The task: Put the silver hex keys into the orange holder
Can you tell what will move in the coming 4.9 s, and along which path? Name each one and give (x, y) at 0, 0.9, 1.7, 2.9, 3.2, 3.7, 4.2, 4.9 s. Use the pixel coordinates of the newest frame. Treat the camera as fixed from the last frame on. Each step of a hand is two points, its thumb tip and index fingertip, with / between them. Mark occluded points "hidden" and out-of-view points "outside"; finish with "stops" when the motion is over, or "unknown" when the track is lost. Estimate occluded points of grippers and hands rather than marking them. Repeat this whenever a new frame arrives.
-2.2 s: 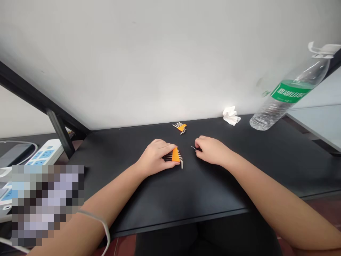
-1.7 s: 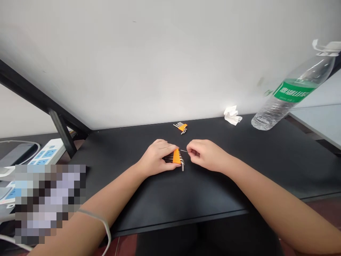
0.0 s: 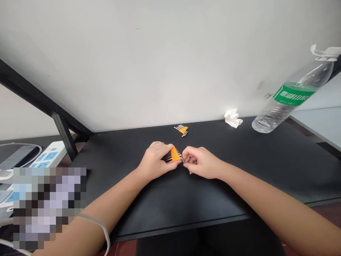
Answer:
orange hex key holder: (175, 155) (176, 155) (154, 138) stops
orange hex key holder: (183, 130) (183, 130) (187, 133) (178, 154) (178, 154) (178, 155) (177, 155) (174, 153)
bunch of silver hex keys: hidden hidden hidden (174, 154) (174, 155) (178, 155) (178, 155) (196, 148)
left hand: (179, 159)/(175, 153) (179, 160)/(171, 158) (159, 140)/(156, 130) (180, 159)/(177, 149) (180, 159)/(178, 151) (179, 159)/(178, 152) (178, 159)/(177, 152) (175, 157)/(174, 150)
right hand: (187, 166)/(187, 163) (183, 161)/(187, 163) (197, 139)/(192, 136) (184, 157)/(182, 156) (184, 155)/(181, 158) (187, 153)/(187, 156) (183, 158)/(181, 160) (206, 148)/(204, 153)

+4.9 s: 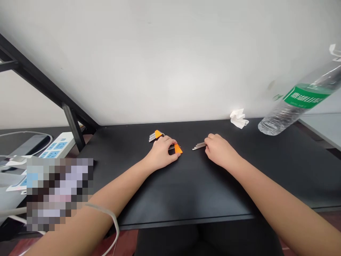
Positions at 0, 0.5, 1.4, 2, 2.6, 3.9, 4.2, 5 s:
few thin silver hex keys: hidden hidden (188, 144) (204, 140) (205, 140) hidden hidden hidden
large silver hex key: hidden hidden hidden (201, 149) (201, 149) (201, 149) (201, 149) (193, 152)
left hand: (179, 154)/(177, 147) (182, 156)/(182, 148) (185, 156)/(183, 148) (180, 152)/(180, 144) (181, 152)/(180, 141) (181, 152)/(180, 142) (181, 152)/(179, 141) (184, 157)/(185, 141)
right hand: (210, 146)/(208, 151) (184, 152)/(185, 150) (195, 142)/(195, 147) (211, 138)/(210, 141) (209, 139)/(204, 138) (212, 143)/(210, 147) (211, 145)/(211, 148) (204, 154)/(205, 157)

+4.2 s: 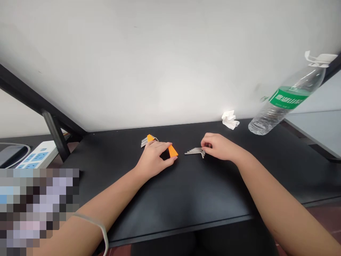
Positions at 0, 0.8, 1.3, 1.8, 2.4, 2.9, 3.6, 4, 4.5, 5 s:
orange hex key holder: (173, 151) (175, 154) (173, 153) (174, 155) (173, 155) (176, 157) (175, 156) (174, 156) (174, 158) (177, 161)
large silver hex key: (194, 153) (187, 157) (186, 154) (186, 156) (186, 155) (177, 163) (174, 161) (174, 161) (175, 163) (177, 166)
silver hex key: hidden hidden hidden hidden hidden hidden (194, 152) (185, 156) (184, 157) (177, 163)
left hand: (174, 157)/(173, 146) (177, 162)/(178, 146) (176, 159)/(175, 145) (176, 161)/(176, 147) (177, 161)/(176, 147) (178, 163)/(178, 150) (177, 163)/(176, 152) (176, 162)/(174, 155) (177, 164)/(175, 155) (179, 165)/(175, 162)
right hand: (204, 148)/(204, 151) (198, 158)/(199, 161) (197, 152)/(197, 157) (196, 152)/(193, 158) (195, 153)/(193, 158) (189, 163)/(183, 161) (202, 151)/(203, 156) (194, 155)/(194, 159) (193, 156)/(192, 160) (186, 163)/(180, 162)

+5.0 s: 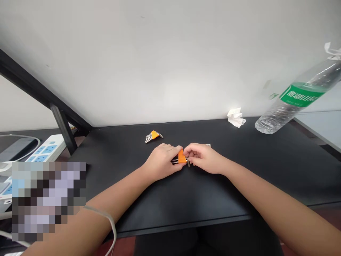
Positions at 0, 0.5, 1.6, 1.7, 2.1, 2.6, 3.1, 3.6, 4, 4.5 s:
silver hex key: hidden (200, 147) (188, 154) (187, 155) (182, 157) hidden hidden hidden hidden hidden
silver hex key: hidden hidden hidden hidden hidden hidden (202, 145) (200, 152) (188, 153) (186, 157)
left hand: (183, 161)/(179, 158) (181, 160)/(180, 152) (182, 161)/(181, 153) (183, 162)/(182, 153) (183, 160)/(182, 154) (185, 164)/(185, 152) (179, 162)/(180, 151) (178, 160)/(181, 147) (181, 162)/(183, 150) (183, 164)/(185, 154)
right hand: (190, 159)/(185, 158) (208, 148)/(208, 151) (197, 155)/(194, 160) (195, 155)/(190, 160) (188, 157)/(187, 158) (184, 159)/(186, 164) (210, 144)/(210, 148) (209, 155)/(210, 156) (198, 155)/(199, 158) (191, 156)/(188, 160)

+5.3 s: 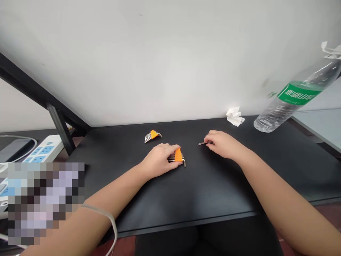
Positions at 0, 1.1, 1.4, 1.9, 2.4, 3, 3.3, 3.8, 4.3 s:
orange hex key holder: (178, 155) (180, 156) (180, 157) (179, 157) (180, 156) (179, 156) (180, 156) (181, 158) (183, 161)
silver hex key: (202, 144) (187, 153) (185, 154) hidden hidden hidden hidden hidden hidden
thin silver hex key: hidden hidden hidden hidden (203, 142) (193, 146) (187, 152) stops
left hand: (180, 162)/(181, 150) (180, 162)/(183, 151) (182, 163)/(184, 152) (182, 163)/(183, 151) (182, 163)/(183, 151) (182, 163)/(183, 150) (182, 162)/(183, 150) (183, 164)/(185, 151) (186, 168)/(188, 155)
right hand: (209, 144)/(208, 147) (196, 155)/(196, 159) (192, 154)/(189, 159) (203, 147)/(200, 147) (211, 143)/(211, 147) (202, 150)/(202, 152) (197, 154)/(196, 158) (193, 153)/(190, 158) (184, 155)/(188, 157)

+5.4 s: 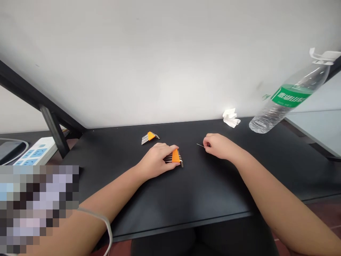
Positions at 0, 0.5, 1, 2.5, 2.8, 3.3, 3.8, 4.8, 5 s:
thin silver hex key: (201, 146) (184, 152) (184, 152) (184, 151) (184, 150) (184, 151) (185, 151) hidden hidden
right hand: (210, 148)/(209, 150) (194, 153)/(193, 157) (192, 152)/(191, 157) (192, 151)/(189, 155) (193, 151)/(189, 157) (193, 151)/(189, 156) (194, 151)/(190, 157) (181, 158)/(181, 152) (185, 159)/(186, 155)

